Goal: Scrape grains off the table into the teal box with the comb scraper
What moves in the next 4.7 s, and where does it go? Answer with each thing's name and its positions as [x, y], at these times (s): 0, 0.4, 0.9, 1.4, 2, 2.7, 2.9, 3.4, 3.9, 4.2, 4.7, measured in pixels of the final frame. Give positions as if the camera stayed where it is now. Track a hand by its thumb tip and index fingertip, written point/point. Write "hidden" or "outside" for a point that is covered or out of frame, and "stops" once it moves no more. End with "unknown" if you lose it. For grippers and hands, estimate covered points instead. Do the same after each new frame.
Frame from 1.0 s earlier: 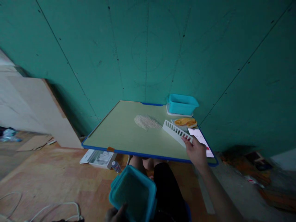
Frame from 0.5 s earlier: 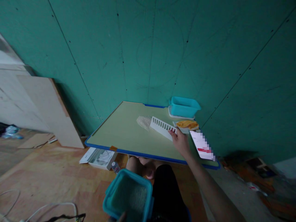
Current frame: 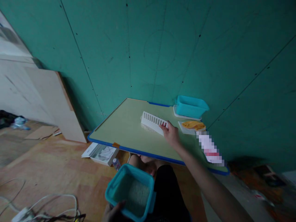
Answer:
teal box with clip handles: [131, 192] [133, 174] [134, 178] [135, 170] [137, 170] [136, 169] [135, 168] [133, 165] [127, 164] stops
white slotted comb scraper: [154, 123] [145, 120] [142, 125] [175, 130] [167, 134] [165, 136] [159, 137] [149, 142] [162, 129] [156, 134] [141, 139]
pile of white grains: [144, 125] [145, 129] [145, 132] [146, 123] stops
left hand: [126, 198]/[127, 192] [127, 179]/[126, 175] [127, 181]/[125, 199] [130, 171]/[126, 188] [131, 170]/[129, 188] [129, 171]/[128, 189] [128, 169]/[127, 187] [126, 166]/[123, 182] [121, 165]/[117, 183] [119, 166]/[115, 184] [119, 165]/[115, 182]
right hand: [161, 125]/[162, 126] [151, 121]/[152, 121] [151, 125]/[151, 125] [184, 131]/[183, 130] [176, 131]/[175, 132] [173, 134]/[174, 135] [166, 134]/[167, 135] [157, 136]/[158, 138] [169, 127]/[171, 128] [162, 130]/[164, 132] [147, 134]/[149, 135]

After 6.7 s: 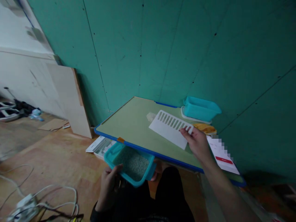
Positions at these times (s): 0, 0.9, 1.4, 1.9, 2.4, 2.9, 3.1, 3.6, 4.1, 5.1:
teal box with clip handles: [129, 163] [137, 166] [137, 165] [137, 167] [138, 168] [136, 166] [135, 165] [136, 166] [139, 168] [139, 168]
white slotted comb scraper: [171, 128] [179, 126] [166, 120] [166, 119] [187, 135] [162, 124] [155, 119] [149, 126] [186, 137] [178, 137]
pile of white grains: [151, 117] [159, 118] [156, 122] [156, 125] [157, 122] [152, 126] [155, 129] [156, 119] stops
left hand: [123, 163]/[118, 181] [132, 168]/[124, 184] [131, 165]/[124, 183] [132, 166]/[125, 184] [131, 166]/[127, 187] [129, 165]/[125, 186] [128, 164]/[123, 185] [129, 165]/[123, 186] [132, 167]/[127, 189] [132, 167]/[127, 188]
right hand: [180, 129]/[180, 130] [187, 129]/[188, 133] [172, 122]/[173, 123] [174, 120]/[175, 121] [196, 139]/[196, 140] [170, 125]/[171, 128] [161, 121]/[163, 123] [156, 127]/[158, 130] [196, 141]/[196, 143] [187, 135]/[186, 134]

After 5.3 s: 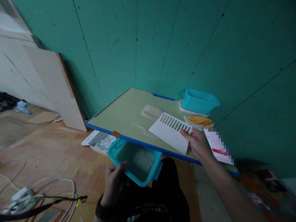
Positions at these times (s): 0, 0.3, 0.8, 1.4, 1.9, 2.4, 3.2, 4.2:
teal box with clip handles: [135, 161] [134, 160] [131, 158] [127, 158] [121, 155] [122, 155] [128, 159] [131, 161]
white slotted comb scraper: [170, 131] [159, 133] [164, 121] [152, 132] [150, 118] [141, 128] [180, 125] [156, 112]
pile of white grains: [152, 112] [152, 112] [152, 112] [152, 112] [152, 112] [152, 112] [152, 112] [147, 118]
left hand: [126, 160]/[122, 180] [126, 159]/[120, 178] [122, 158]/[116, 177] [119, 157]/[112, 177] [113, 155]/[108, 172] [113, 155]/[108, 174] [119, 158]/[112, 177] [122, 159]/[116, 179]

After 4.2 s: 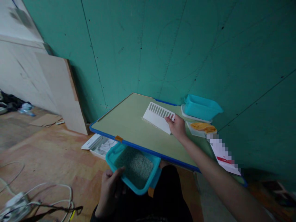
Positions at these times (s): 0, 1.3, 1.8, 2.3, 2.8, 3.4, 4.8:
teal box with clip handles: [133, 168] [136, 168] [137, 167] [129, 164] [126, 163] [129, 165] [131, 166]
white slotted comb scraper: [159, 117] [172, 127] [164, 140] [156, 123] [144, 133] [154, 129] [153, 114]
pile of white grains: [150, 123] [157, 116] [157, 116] [157, 116] [157, 116] [157, 116] [149, 122]
left hand: [124, 165]/[117, 187] [127, 166]/[121, 188] [130, 165]/[123, 185] [120, 163]/[114, 182] [117, 163]/[110, 183] [120, 164]/[113, 185] [122, 165]/[115, 188]
right hand: [166, 117]/[167, 119] [180, 128]/[180, 128] [173, 136]/[172, 136] [163, 122]/[165, 122] [152, 130]/[153, 130] [164, 128]/[164, 128] [160, 114]/[162, 116]

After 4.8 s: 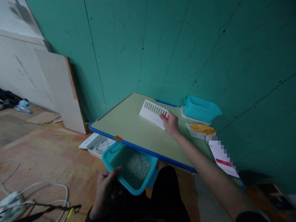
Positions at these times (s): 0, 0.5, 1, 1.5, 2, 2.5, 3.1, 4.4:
teal box with clip handles: [130, 167] [130, 168] [132, 168] [134, 167] [127, 165] [123, 164] [118, 162] [131, 168]
white slotted comb scraper: [154, 115] [148, 124] [157, 128] [162, 136] [160, 126] [149, 140] [141, 131] [163, 116]
pile of white grains: [149, 122] [157, 115] [157, 115] [157, 115] [157, 115] [157, 115] [157, 115] [150, 117]
left hand: [121, 166]/[113, 188] [120, 166]/[113, 189] [122, 166]/[115, 189] [125, 164]/[118, 186] [118, 163]/[112, 184] [112, 163]/[105, 184] [107, 162]/[99, 184] [122, 166]/[115, 188]
right hand: [160, 115]/[162, 117] [155, 126]/[158, 129] [166, 131]/[166, 131] [172, 133]/[171, 135] [167, 126]/[168, 126] [157, 135]/[159, 135] [149, 127]/[151, 128] [168, 117]/[169, 120]

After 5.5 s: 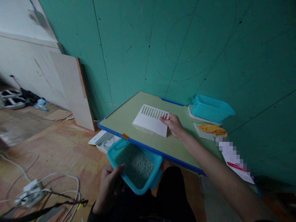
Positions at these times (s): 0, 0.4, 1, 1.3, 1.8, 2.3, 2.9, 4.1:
teal box with clip handles: [135, 165] [137, 167] [142, 168] [141, 168] [133, 164] [131, 163] [125, 160] [124, 160]
white slotted comb scraper: [152, 120] [156, 122] [171, 140] [166, 137] [164, 134] [161, 125] [155, 117] [144, 130]
pile of white grains: [144, 130] [145, 135] [164, 115] stops
left hand: [125, 163]/[117, 184] [127, 164]/[119, 185] [132, 164]/[125, 184] [130, 165]/[122, 184] [124, 162]/[115, 183] [120, 162]/[113, 183] [115, 159]/[107, 180] [115, 160]/[108, 181]
right hand: [159, 118]/[161, 119] [165, 120]/[166, 121] [180, 137]/[181, 138] [177, 133]/[176, 134] [172, 132]/[173, 132] [168, 123]/[170, 123] [162, 117]/[164, 117] [154, 127]/[156, 128]

